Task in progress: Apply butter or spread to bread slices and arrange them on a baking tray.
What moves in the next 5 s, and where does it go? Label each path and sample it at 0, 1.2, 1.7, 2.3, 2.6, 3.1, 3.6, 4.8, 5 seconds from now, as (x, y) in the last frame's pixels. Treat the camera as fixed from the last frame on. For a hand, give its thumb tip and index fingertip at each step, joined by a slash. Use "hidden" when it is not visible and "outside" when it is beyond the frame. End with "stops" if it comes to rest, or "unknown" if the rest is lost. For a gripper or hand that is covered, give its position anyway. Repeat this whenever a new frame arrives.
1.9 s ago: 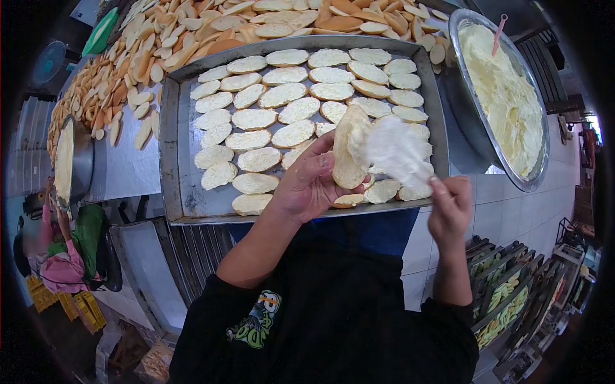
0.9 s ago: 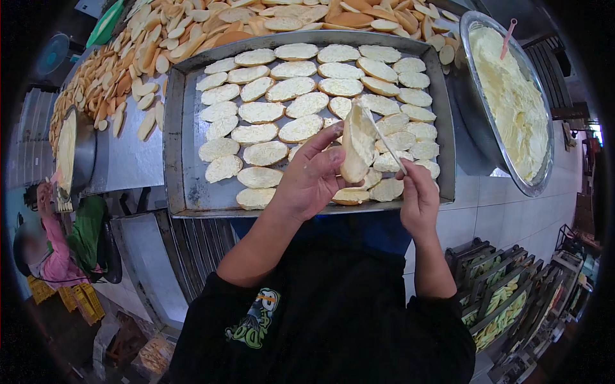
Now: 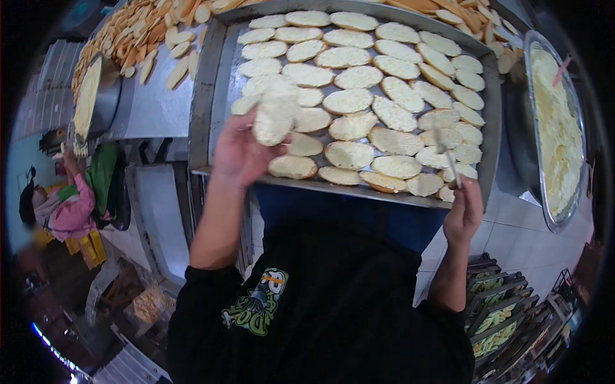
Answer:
flat spreading spatula: (449, 158) (446, 146) (436, 139) (438, 144) (439, 155) (449, 152) (445, 133) (436, 151) (467, 165)
oval bread slice: (276, 110) (253, 148) stops
oval bread slice: hidden hidden hidden hidden hidden hidden outside (427, 141) (421, 144)
left hand: (249, 114)/(281, 104) (244, 160)/(240, 142) (230, 102)/(229, 101) outside outside outside outside (401, 133)/(428, 116) (397, 136)/(421, 115)
right hand: (458, 191)/(457, 178) (459, 185)/(456, 170) (454, 177)/(450, 161) (458, 180)/(456, 166) (461, 187)/(459, 174) (461, 186)/(461, 172) (461, 187)/(458, 168) (460, 198)/(463, 183) (494, 212)/(492, 195)

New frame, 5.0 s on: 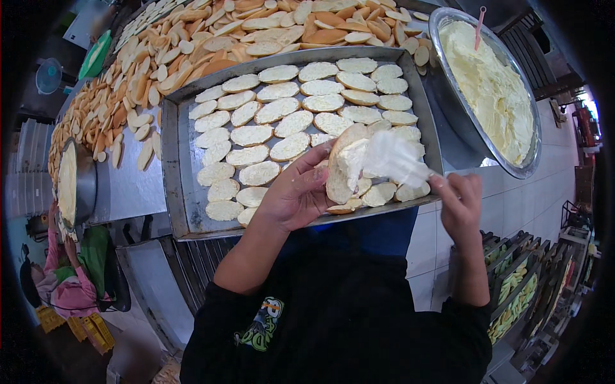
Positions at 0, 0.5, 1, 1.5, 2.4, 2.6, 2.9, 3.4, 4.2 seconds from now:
flat spreading spatula: (404, 162) (401, 150) (521, 135) (496, 129) (398, 143) (395, 146) (390, 154) (386, 167) (407, 158)
oval bread slice: (347, 163) (356, 174) (333, 171) (371, 154) (368, 151) (368, 149) (364, 147) (359, 140) (203, 216)
left hand: (320, 165)/(344, 140) (333, 173)/(346, 142) (313, 178)/(335, 147) (351, 157)/(368, 133) (352, 159)/(356, 128) (357, 154)/(356, 127) (352, 147)/(355, 129) (344, 137)/(351, 125) (201, 229)/(199, 201)
right hand: (446, 190)/(434, 177) (437, 189)/(429, 169) (529, 153)/(529, 149) (496, 180)/(495, 164) (422, 183)/(416, 168) (416, 185)/(410, 170) (413, 187)/(406, 173) (412, 193)/(405, 181) (424, 190)/(418, 175)

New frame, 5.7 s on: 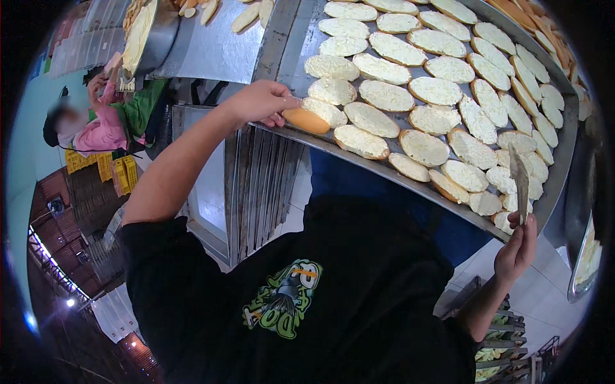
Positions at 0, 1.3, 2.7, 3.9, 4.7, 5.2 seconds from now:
flat spreading spatula: (520, 182) (501, 169) hidden hidden (563, 216) (545, 192)
oval bread slice: hidden hidden outside (521, 145) (524, 166) (519, 183)
left hand: (299, 106)/(290, 111) (280, 62)/(281, 58) outside (529, 143)/(540, 140) (522, 150)/(542, 150) (523, 171)/(534, 160)
right hand: (519, 227)/(521, 209) (510, 215)/(511, 197) unknown

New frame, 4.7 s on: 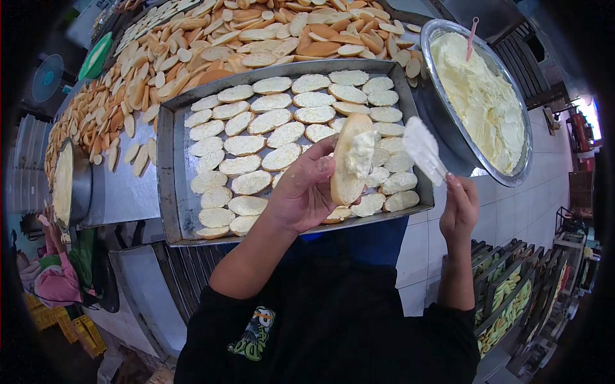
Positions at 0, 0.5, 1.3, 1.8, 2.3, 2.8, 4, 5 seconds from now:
flat spreading spatula: (427, 154) (394, 156) (367, 168) (364, 169) (367, 173) (373, 172) (375, 165) (359, 165)
oval bread slice: (352, 158) (362, 172) (340, 147) (333, 147) (177, 125) (175, 127) (178, 122) (178, 122)
left hand: (316, 156)/(351, 138) (333, 165)/(358, 148) (324, 145)/(336, 135) (308, 144)/(328, 141) (170, 126)/(179, 124) (165, 129)/(172, 126) (150, 159)/(148, 165) (146, 103)/(146, 106)
right hand: (445, 188)/(445, 176) (421, 189)/(415, 178) (395, 192)/(386, 180) (395, 192)/(386, 181) (396, 195)/(386, 185) (397, 196)/(389, 186) (400, 193)/(391, 182) (385, 189)/(378, 180)

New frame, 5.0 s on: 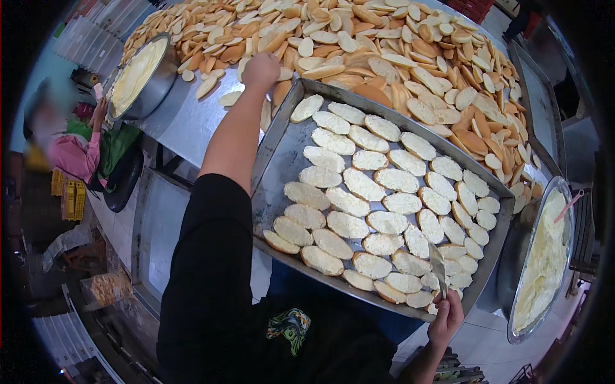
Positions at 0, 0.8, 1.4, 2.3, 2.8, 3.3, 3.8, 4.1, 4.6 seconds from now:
flat spreading spatula: (438, 268) (434, 266) (442, 272) (456, 263) (452, 253) (450, 276) (464, 270) (433, 265) (438, 264)
oval bread slice: hidden hidden (323, 57) (352, 54) (420, 263) (417, 272) (415, 277) (417, 270) (428, 266)
left hand: (275, 58)/(272, 60) (299, 53)/(289, 43) (315, 69)/(309, 61) (334, 49)/(356, 57) (399, 256)/(423, 253) (396, 257)/(423, 264) (401, 270)/(420, 253) (396, 261)/(419, 248) (417, 269)/(424, 245)
right hand: (443, 300)/(442, 289) (444, 298)/(443, 287) (443, 305)/(444, 294) (448, 301)/(448, 286) (434, 300)/(447, 285) (456, 309)/(461, 299) (462, 314)/(466, 302) (432, 308)/(440, 297) (431, 305)/(435, 290)

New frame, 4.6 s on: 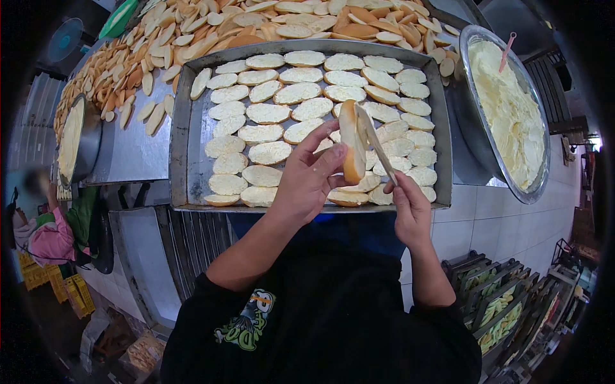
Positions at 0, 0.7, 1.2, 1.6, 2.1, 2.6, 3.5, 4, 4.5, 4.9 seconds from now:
flat spreading spatula: (376, 144) (384, 165) (351, 183) (317, 158) (329, 158) (366, 135) (340, 126) (329, 152) (350, 146) (360, 147)
oval bread slice: (352, 141) (323, 137) (307, 132) (285, 124) (304, 135) (294, 114) (289, 132) (275, 125) (198, 109) (198, 115)
left hand: (335, 146)/(338, 126) (303, 140)/(319, 135) (295, 140)/(300, 126) (299, 150)/(276, 125) (315, 167)/(281, 131) (276, 132)/(287, 108) (258, 149)/(290, 127) (253, 138)/(274, 125) (186, 115)/(192, 116) (181, 122)/(188, 121)
right hand: (396, 190)/(390, 173) (415, 194)/(407, 181) (390, 201)/(382, 188) (369, 205)/(359, 187) (364, 205)/(358, 182) (397, 183)/(391, 163) (364, 182)/(354, 163) (359, 196)/(348, 180) (375, 191)/(365, 176) (383, 193)/(374, 177)

